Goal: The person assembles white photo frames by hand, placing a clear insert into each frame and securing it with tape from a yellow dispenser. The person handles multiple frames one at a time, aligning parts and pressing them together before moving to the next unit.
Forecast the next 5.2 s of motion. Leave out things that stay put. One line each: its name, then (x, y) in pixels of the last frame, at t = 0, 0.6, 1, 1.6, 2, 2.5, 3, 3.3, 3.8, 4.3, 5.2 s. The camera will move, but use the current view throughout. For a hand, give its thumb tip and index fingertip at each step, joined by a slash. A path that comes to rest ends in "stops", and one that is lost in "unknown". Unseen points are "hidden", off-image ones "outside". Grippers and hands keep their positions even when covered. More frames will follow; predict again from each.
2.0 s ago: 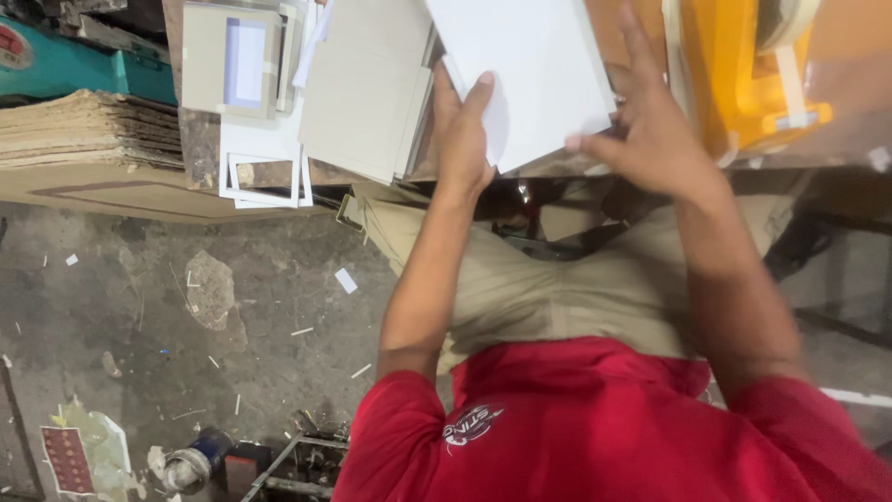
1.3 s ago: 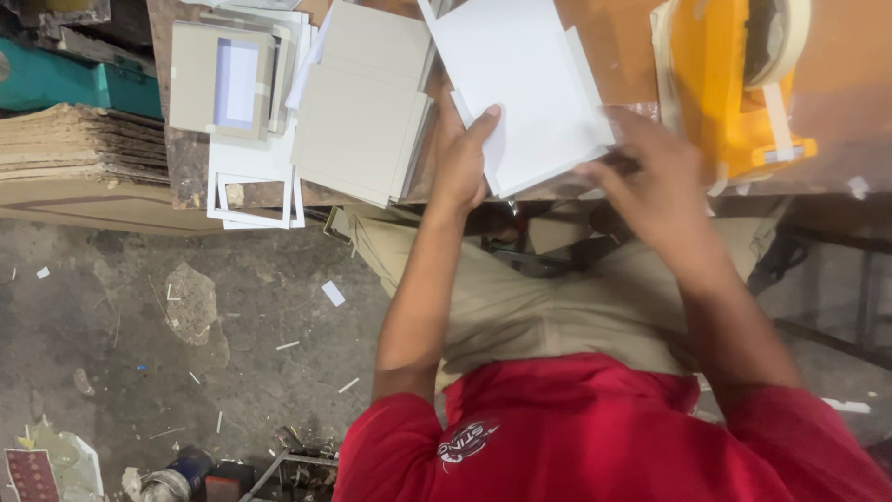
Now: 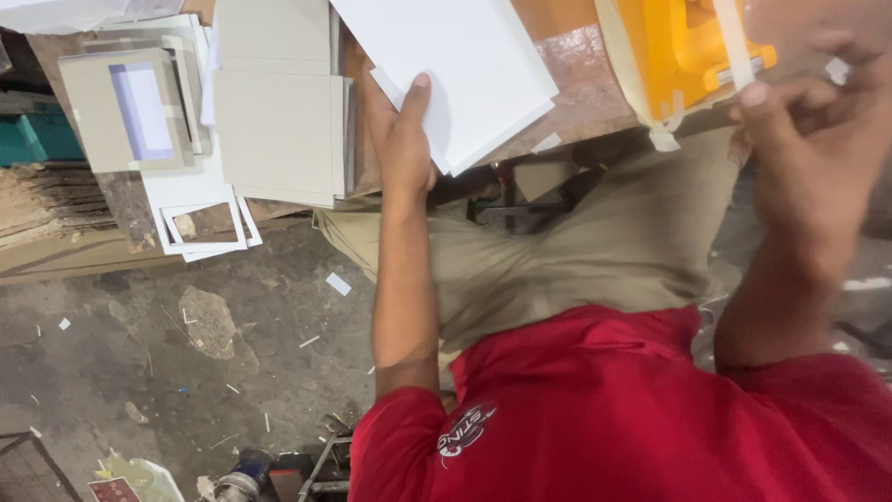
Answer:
strips of masking tape: (743, 70) (751, 54) (756, 43) (740, 42) (729, 42) (716, 41) (733, 91) (733, 78) (733, 54) (735, 67) (748, 113)
right hand: (751, 99)/(815, 55) (777, 94)/(797, 63) (751, 68)/(751, 74) (743, 98)/(760, 95) (772, 95)/(817, 60) (730, 70)/(820, 5) (741, 116)/(811, 82) (771, 94)/(807, 69) (731, 88)/(795, 56) (747, 107)/(795, 64) (741, 147)/(821, 93)

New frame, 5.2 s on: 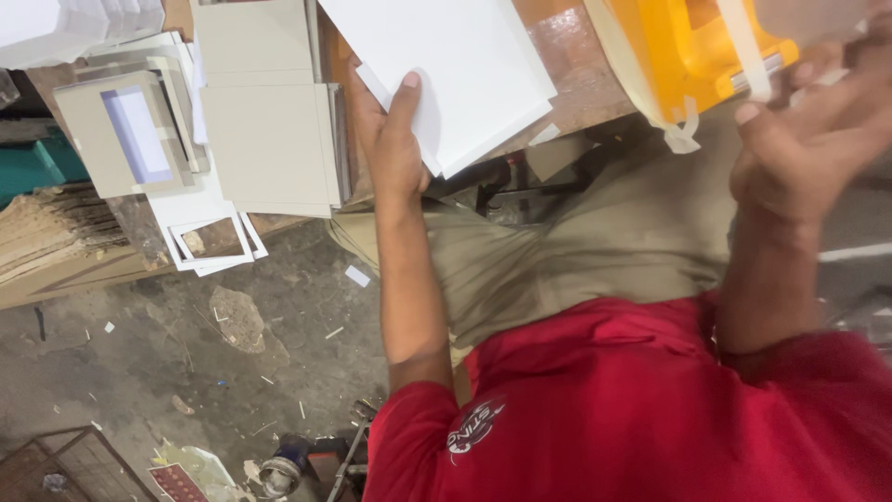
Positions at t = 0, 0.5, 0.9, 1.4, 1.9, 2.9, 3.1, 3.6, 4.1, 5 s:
white cardboard frame with window: (449, 70) (450, 69) (448, 72) (490, 92) (556, 62) (503, 104) (497, 103) (484, 108) (482, 111) (475, 126)
strips of masking tape: (760, 81) (799, 63) (722, 85) (610, 117) (704, 100) (643, 160) (636, 158) (647, 156) (650, 152) (646, 167)
left hand: (414, 78)/(373, 35) (416, 79)/(378, 36) (415, 76)/(384, 42) (498, 56)/(539, 23) (493, 79)/(501, 66) (504, 176)/(488, 171) (503, 179)/(491, 170) (509, 189)/(505, 172) (513, 186)/(511, 172) (524, 193)/(514, 178)
right hand: (753, 120)/(844, 52) (750, 114)/(817, 47) (812, 90)/(838, 61) (592, 176)/(626, 91) (694, 133)/(791, 45) (627, 150)/(656, 141) (624, 149)/(657, 146) (634, 143)/(665, 137) (642, 138)/(673, 132) (637, 158)/(682, 49)

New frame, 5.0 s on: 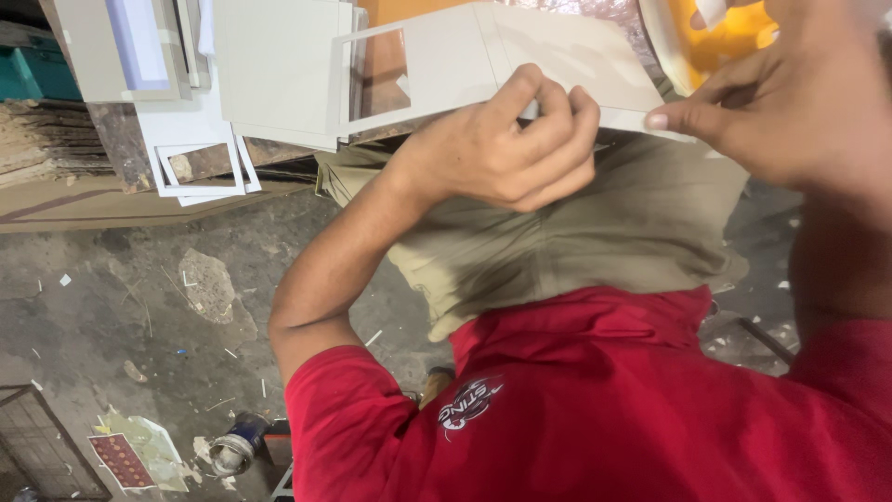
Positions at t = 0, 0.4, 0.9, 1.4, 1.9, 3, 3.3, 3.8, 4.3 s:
white cardboard frame with window: (509, 63) (488, 101) (520, 74) (466, 88) (464, 91) (471, 102) (477, 108) (473, 123) (536, 132)
strips of masking tape: (672, 128) (690, 25) outside hidden hidden hidden hidden outside (642, 135)
left hand: (553, 132)/(546, 114) (560, 154)/(543, 137) (482, 27)/(480, 16) (430, 31)/(425, 29) (419, 32)/(417, 21) outside outside outside (487, 120)/(481, 145)
right hand: (665, 117)/(724, 6) (650, 138)/(719, 27) (627, 69)/outside (529, 1)/outside outside outside outside (594, 6)/outside (650, 137)/(715, 150)

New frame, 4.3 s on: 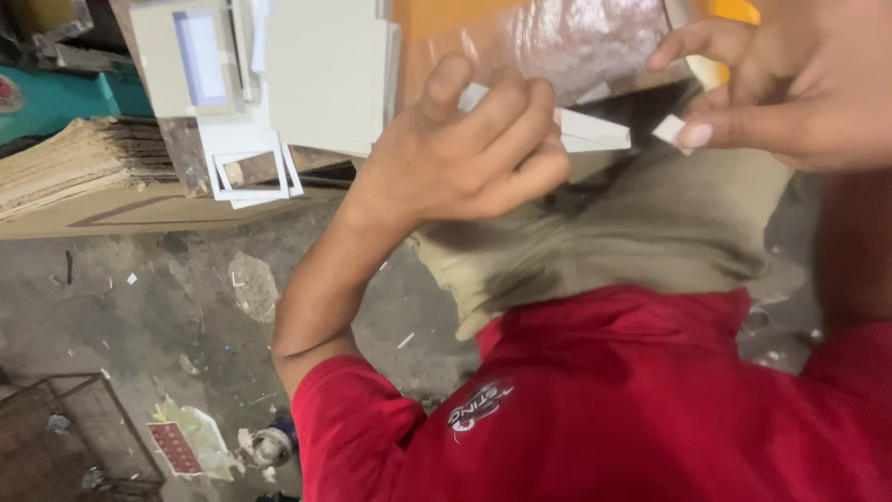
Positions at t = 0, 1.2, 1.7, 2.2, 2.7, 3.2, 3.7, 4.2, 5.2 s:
white cardboard frame with window: (564, 128) (534, 156) (528, 159) (546, 161) (538, 110) (542, 102) (544, 104) (548, 105) (549, 124)
strips of masking tape: (672, 132) (639, 62) (644, 72) hidden hidden hidden hidden hidden (669, 36)
left hand: (516, 117)/(511, 141) (551, 184)/(538, 193) (565, 200)/(543, 200) (549, 183)/(536, 199) (436, 15)/(434, 1) outside outside outside (518, 71)/(519, 57)
right hand: (680, 134)/(748, 146) (656, 190)/(612, 69) (652, 200)/(626, 67) (696, 68)/(694, 39) (554, 38)/(593, 1) outside outside outside (668, 66)/outside

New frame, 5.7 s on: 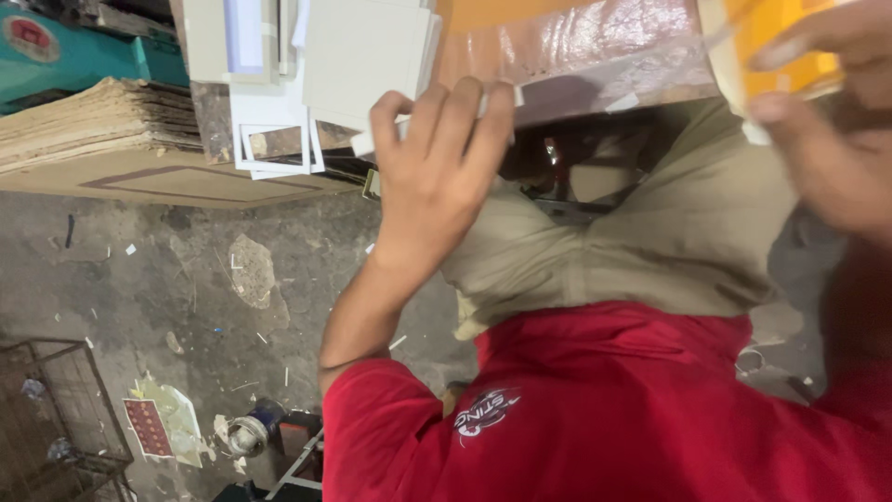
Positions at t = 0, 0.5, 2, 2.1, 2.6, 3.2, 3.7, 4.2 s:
white cardboard frame with window: (439, 119) (460, 143) (475, 165) (478, 163) (542, 93) (554, 74) (564, 68) (557, 78)
strips of masking tape: (664, 89) (604, 129) (584, 174) (581, 174) hidden hidden hidden hidden
left hand: (486, 122)/(494, 84) (506, 148)/(508, 162) (522, 198)/(516, 197) (526, 191)/(516, 196) (449, 85)/(446, 90) (485, 55)/(476, 38) (503, 33)/(502, 10) (509, 28)/(506, 23)
right hand: (725, 103)/(721, 74) (642, 137)/(633, 40) (602, 173)/(582, 12) (605, 168)/(597, 11) (635, 111)/(709, 9) (579, 43)/outside (606, 40)/(622, 5) (608, 41)/(621, 7)

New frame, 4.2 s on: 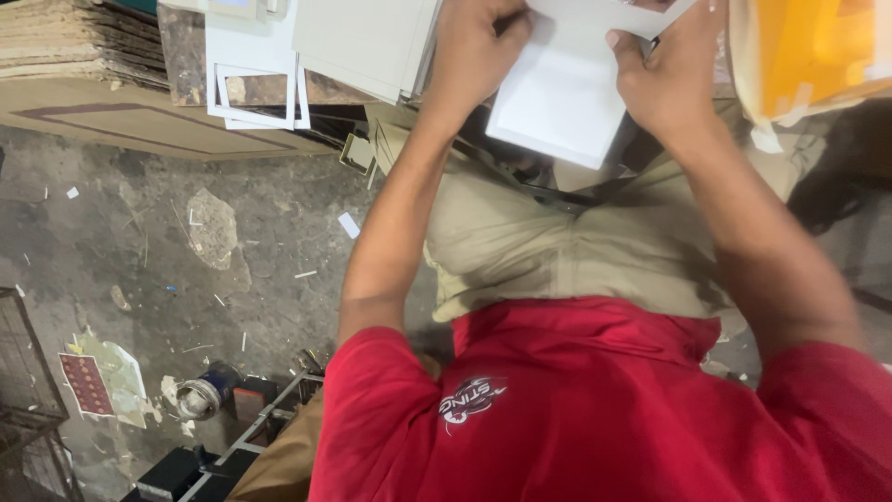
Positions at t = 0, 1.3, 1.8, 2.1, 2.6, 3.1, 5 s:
white cardboard frame with window: (569, 77) (529, 162) (532, 162) (528, 163) (537, 166) (540, 81) (600, 56)
left hand: (527, 18)/(524, 12) (541, 108)/(525, 73) (546, 110)/(536, 74) (541, 111)/(530, 74) (552, 122)/(546, 87) (461, 65)/(454, 25) (586, 79)/outside
right hand: (624, 45)/(643, 10) (632, 134)/(677, 17) (628, 133)/(667, 36) (632, 132)/(674, 36) (616, 133)/(646, 47) (641, 71)/(667, 29) (719, 56)/(728, 24)

